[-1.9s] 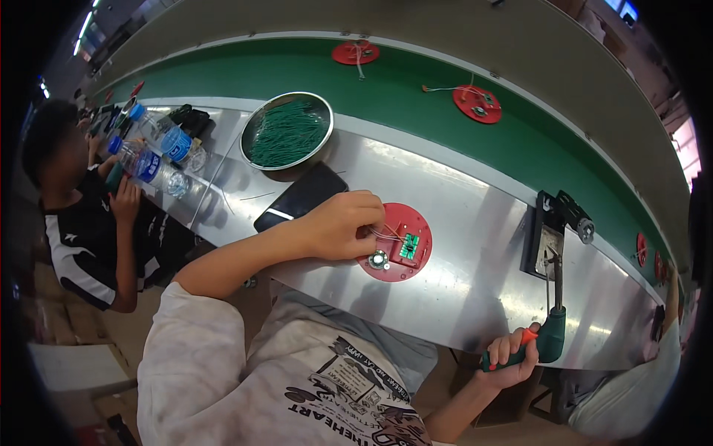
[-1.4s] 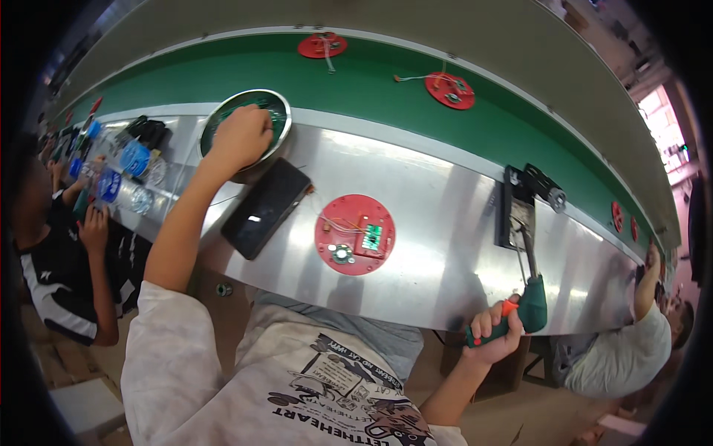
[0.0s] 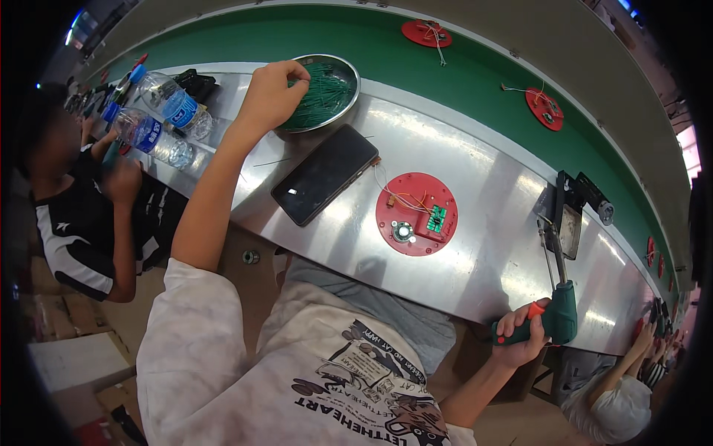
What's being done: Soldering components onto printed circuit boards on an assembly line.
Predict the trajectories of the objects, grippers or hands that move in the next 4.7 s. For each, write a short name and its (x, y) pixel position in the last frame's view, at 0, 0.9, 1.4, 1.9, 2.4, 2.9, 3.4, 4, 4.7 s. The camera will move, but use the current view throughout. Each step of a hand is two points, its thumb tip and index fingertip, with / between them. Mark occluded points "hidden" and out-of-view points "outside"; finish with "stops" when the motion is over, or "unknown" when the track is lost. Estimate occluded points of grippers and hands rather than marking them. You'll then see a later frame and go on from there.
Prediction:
green soldering gun: (560, 311) (554, 307) (553, 310) (504, 322) (495, 317) (499, 311) stops
left hand: (303, 80)/(302, 77) (313, 91)/(318, 91) (322, 95)/(328, 96) (406, 185)/(413, 177) (416, 216)/(418, 212) (415, 216)/(419, 211) (418, 217)/(419, 212) (413, 218)/(421, 212) (415, 223)/(420, 215)
right hand: (539, 317)/(541, 297) (529, 315)/(534, 294) (529, 316)/(534, 296) (478, 328)/(484, 300) (464, 324)/(472, 304) (469, 319)/(476, 298) (479, 314)/(482, 296) (477, 321)/(492, 291) (472, 321)/(481, 296)

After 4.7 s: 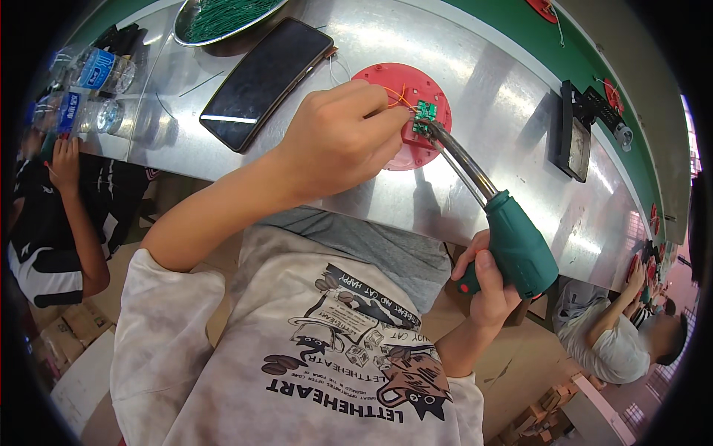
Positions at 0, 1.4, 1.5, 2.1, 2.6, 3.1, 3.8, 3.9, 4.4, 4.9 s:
green soldering gun: (518, 242) (561, 252) (573, 263) (587, 296) (590, 292) (595, 288) (604, 296) (604, 259) (594, 275) (589, 305)
red disc with circuit board: (543, 9) (543, 9) (543, 9) (543, 9) (545, 34) (432, 114) (382, 105) stops
left hand: (394, 129)/(401, 118) outside (328, 4)/outside (562, 35)/(567, 23) (569, 39)/(554, 28) (465, 105)/(455, 86) outside outside outside outside
right hand: (481, 257)/(488, 224) (543, 252)/(536, 229) (556, 259)/(551, 233) (578, 291)/(585, 270) (582, 284)/(585, 265) (586, 282)/(588, 262) (591, 308)/(604, 300) (584, 279)/(595, 272) (579, 264)/(582, 261) (568, 283)/(575, 265)

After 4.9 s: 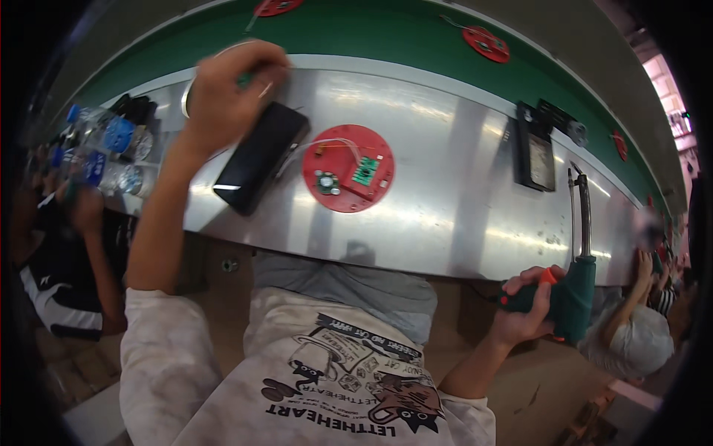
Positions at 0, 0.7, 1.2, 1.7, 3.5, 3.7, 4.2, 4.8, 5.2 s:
green soldering gun: (574, 297) (460, 263) (463, 259) (471, 246) (471, 256) (466, 256) (468, 250) (540, 246) (563, 239)
left hand: (276, 73)/(279, 63) (340, 172)/(343, 164) (341, 171)/(344, 164) (341, 172)/(345, 165) (336, 179)/(345, 170) (337, 179)/(345, 169) (339, 178)/(347, 167) (338, 177)/(345, 170) (345, 194)/(364, 158)
right hand: (547, 283)/(552, 265) (425, 275)/(428, 251) (430, 274)/(433, 248) (440, 267)/(443, 234) (438, 274)/(442, 238) (436, 275)/(438, 240) (438, 272)/(438, 244) (518, 254)/(509, 232) (551, 245)/(535, 229)

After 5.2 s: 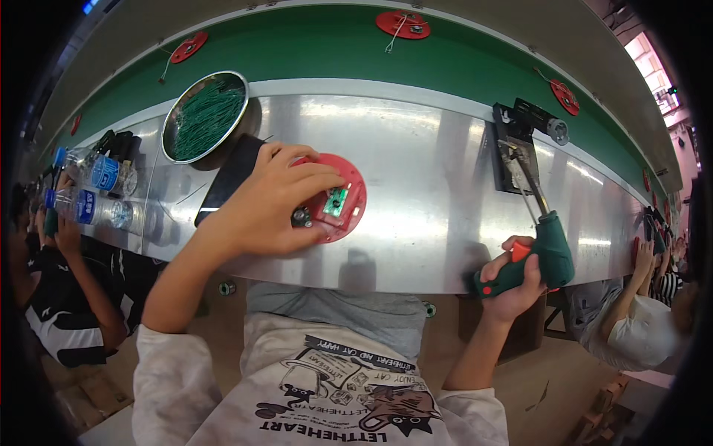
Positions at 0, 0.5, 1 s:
green soldering gun: (553, 250) (555, 278) (559, 280)
red disc with circuit board: (326, 197) (289, 16) (289, 16)
red disc with circuit board: (402, 25) (402, 25) (431, 35)
left hand: (322, 221)/(338, 184) (401, 27)/(382, 14) (430, 21)/(418, 23)
right hand: (539, 257)/(523, 241) (541, 276)/(528, 256) (545, 278)/(533, 254)

